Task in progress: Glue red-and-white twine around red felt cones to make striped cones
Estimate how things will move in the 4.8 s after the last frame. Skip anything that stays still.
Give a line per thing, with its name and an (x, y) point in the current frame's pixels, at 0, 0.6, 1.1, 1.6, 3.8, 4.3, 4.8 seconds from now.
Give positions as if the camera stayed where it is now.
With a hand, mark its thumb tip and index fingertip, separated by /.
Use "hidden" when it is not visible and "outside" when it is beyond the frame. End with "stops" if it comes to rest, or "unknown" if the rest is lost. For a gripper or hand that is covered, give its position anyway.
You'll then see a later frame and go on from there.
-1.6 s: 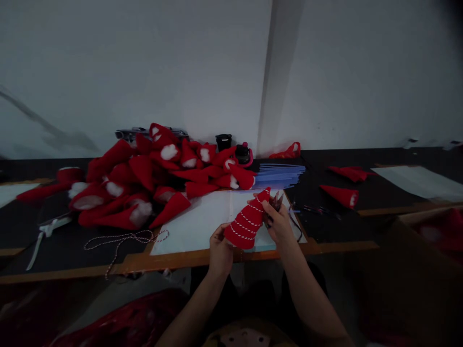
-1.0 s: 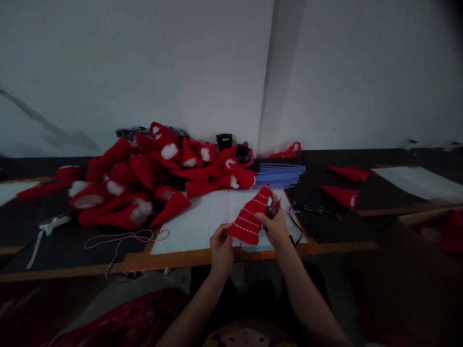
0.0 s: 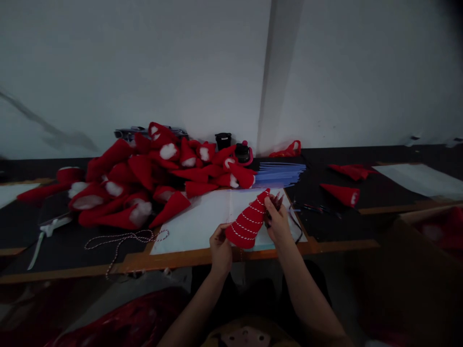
red felt cone with twine stripes: (247, 224) (242, 216) (238, 227) (242, 233) (252, 234) stops
white hot glue gun: hidden (280, 219) (280, 219) (280, 219) (308, 275) (302, 268) (297, 262)
small thread snips: (276, 203) (262, 216) (256, 241) (261, 244) hidden hidden hidden
left hand: (237, 232)/(233, 226) (229, 228)/(228, 226) (225, 241)/(226, 234) (231, 245)/(234, 236) (253, 255)/(256, 249) (254, 256)/(258, 251) (257, 255)/(260, 251)
right hand: (267, 198)/(265, 196) (250, 217)/(259, 203) (248, 242)/(249, 238) (253, 248)/(254, 238) (295, 286)/(301, 275) unknown

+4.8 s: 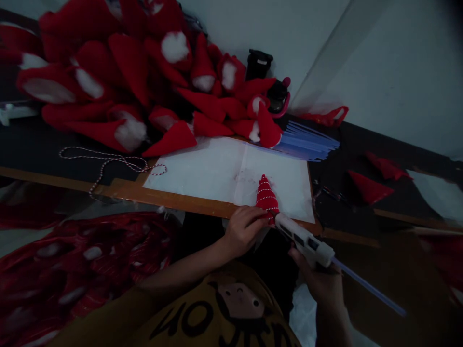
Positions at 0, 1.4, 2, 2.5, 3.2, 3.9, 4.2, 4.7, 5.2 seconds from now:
red felt cone with twine stripes: (266, 200) (269, 202) (269, 202) (271, 203) (273, 200) (272, 202) (272, 202) (253, 195) (259, 188)
white hot glue gun: (305, 243) (306, 226) (300, 214) (302, 215) (301, 207) (316, 207) (310, 209) (302, 199) (320, 232)
left hand: (266, 225)/(270, 222) (268, 221)/(268, 217) (267, 222)/(270, 221) (268, 223)/(269, 219) (267, 220)/(272, 217) (261, 219)/(269, 215) (255, 211)/(263, 204) (250, 212)/(258, 204) (262, 200)/(270, 194)
right hand: (292, 250)/(299, 246) (294, 236)/(299, 226) (290, 222)/(295, 213) (291, 223)/(294, 214) (292, 214)/(293, 209) (309, 211)/(307, 207) (305, 213)/(301, 203) (299, 207)/(290, 197) (312, 238)/(304, 231)

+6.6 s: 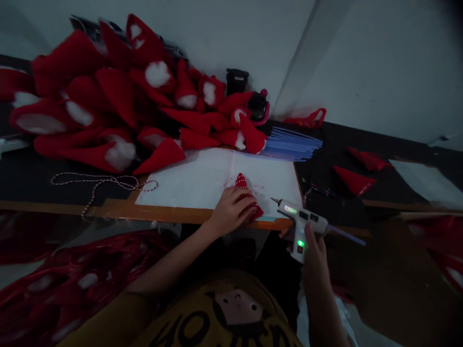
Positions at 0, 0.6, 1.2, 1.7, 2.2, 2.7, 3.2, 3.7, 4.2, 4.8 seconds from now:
red felt cone with twine stripes: (246, 196) (241, 199) (242, 199) (239, 200) (237, 201) (237, 203) (237, 200) (240, 200) (244, 200) (244, 204)
white hot glue gun: (302, 222) (289, 198) stops
small thread snips: hidden hidden (262, 222) (257, 221) (253, 222) (255, 230) (262, 221) (270, 217) (276, 213) (277, 219)
left hand: (253, 207)/(257, 201) (239, 218)/(242, 214) (248, 229)/(253, 224) (244, 231)/(249, 225) (243, 234)/(249, 228) (234, 237)/(238, 234) (245, 221)/(247, 219) (243, 219)/(246, 216) (244, 212)/(238, 204) (243, 224)/(238, 213)
right hand: (304, 222)/(294, 227) (307, 218)/(307, 209) (261, 226)/(265, 224) (258, 224)/(261, 222) (256, 225)/(254, 219) (250, 231)/(255, 221) (258, 216)/(251, 209) (257, 213)/(254, 210) (256, 213)/(257, 211) (259, 214)/(259, 212)

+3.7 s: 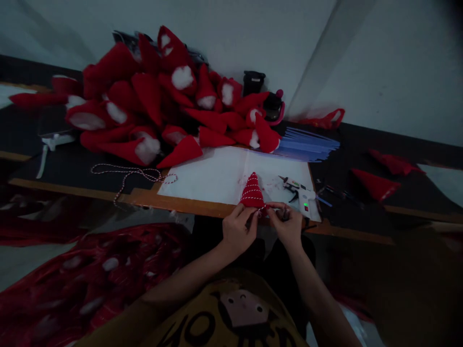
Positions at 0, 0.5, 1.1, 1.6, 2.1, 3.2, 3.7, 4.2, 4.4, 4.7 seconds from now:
red felt cone with twine stripes: (253, 195) (258, 195) (257, 199) (255, 200) (242, 202) (244, 201) (231, 201) (222, 200) (216, 201) (207, 202)
small thread snips: (283, 214) (290, 210) (291, 216) (287, 220) (274, 221) (266, 229) (241, 234) (237, 232) (226, 236) (241, 205)
left hand: (256, 214)/(259, 211) (257, 207)/(252, 199) (256, 219)/(252, 206) (258, 222)/(265, 212) (236, 218)/(240, 208) (230, 216)/(234, 209) (209, 230)/(204, 213) (209, 220)/(214, 213) (201, 222)/(206, 211) (193, 223)/(198, 215)
right hand: (269, 210)/(267, 206) (269, 209)/(270, 208) (271, 210)/(271, 209) (270, 215)/(271, 213) (259, 212)/(262, 206) (258, 223)/(260, 211) (240, 223)/(235, 211) (240, 222)/(234, 214) (232, 224)/(222, 215) (229, 202)/(232, 193)

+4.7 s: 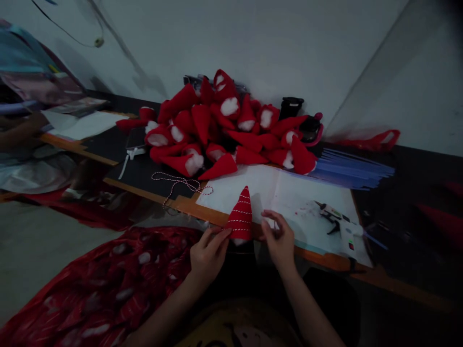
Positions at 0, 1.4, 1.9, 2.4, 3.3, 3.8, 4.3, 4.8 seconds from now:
plain red felt cone: (184, 164) (184, 164) (184, 164) (181, 162) (257, 212) (266, 211) (255, 205) (263, 208)
white hot glue gun: (346, 229) (346, 229) (346, 229) (346, 229) (346, 229) (346, 229) (346, 229) (329, 219)
small thread snips: (273, 227) (262, 210) hidden hidden (308, 230) (316, 231) (323, 231) (347, 228)
left hand: (225, 237)/(231, 230) (136, 323)/(132, 327) (174, 162)/(160, 162) (186, 159)/(163, 149) (267, 221)/(239, 199) (284, 231)/(267, 206) (261, 210)/(254, 206) (272, 226)/(258, 202)
right hand: (262, 222)/(264, 212) (249, 210)/(246, 212) unknown

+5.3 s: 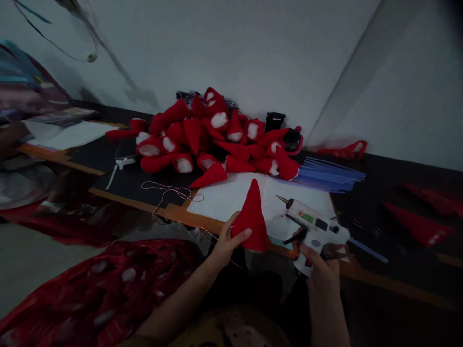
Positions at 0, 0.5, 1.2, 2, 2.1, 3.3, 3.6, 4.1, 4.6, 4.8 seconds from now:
plain red felt cone: (251, 220) (253, 224) (256, 227) (252, 216) (252, 216) (251, 211) (265, 215) (264, 226) (265, 234) (262, 236)
white hot glue gun: (315, 228) (309, 234) (312, 236) (312, 238) (312, 238) (322, 226) stops
small thread snips: (331, 253) (325, 262) (326, 265) hidden hidden (334, 226) (280, 223) (283, 231) (285, 238) (282, 238)
red-and-white twine: (170, 191) (170, 191) (170, 191) (170, 191) (170, 191) (170, 191) (170, 191) (200, 227) stops
left hand: (249, 230)/(246, 214) (248, 234)/(248, 214) (250, 237)/(251, 215) (248, 230)/(241, 209) (248, 230)/(240, 210) (249, 225)/(238, 206) (263, 234)/(249, 210) (251, 211)/(258, 207) (268, 208)/(266, 204) (264, 210)/(262, 205)
right hand: (301, 243)/(308, 240) (290, 243)/(289, 243) (290, 244)/(290, 249) (292, 242)/(292, 238) (291, 243)/(290, 239) (314, 220)/(322, 225) (261, 216)/(280, 213) (267, 227)/(279, 213) (269, 235)/(285, 209) (267, 235)/(282, 207)

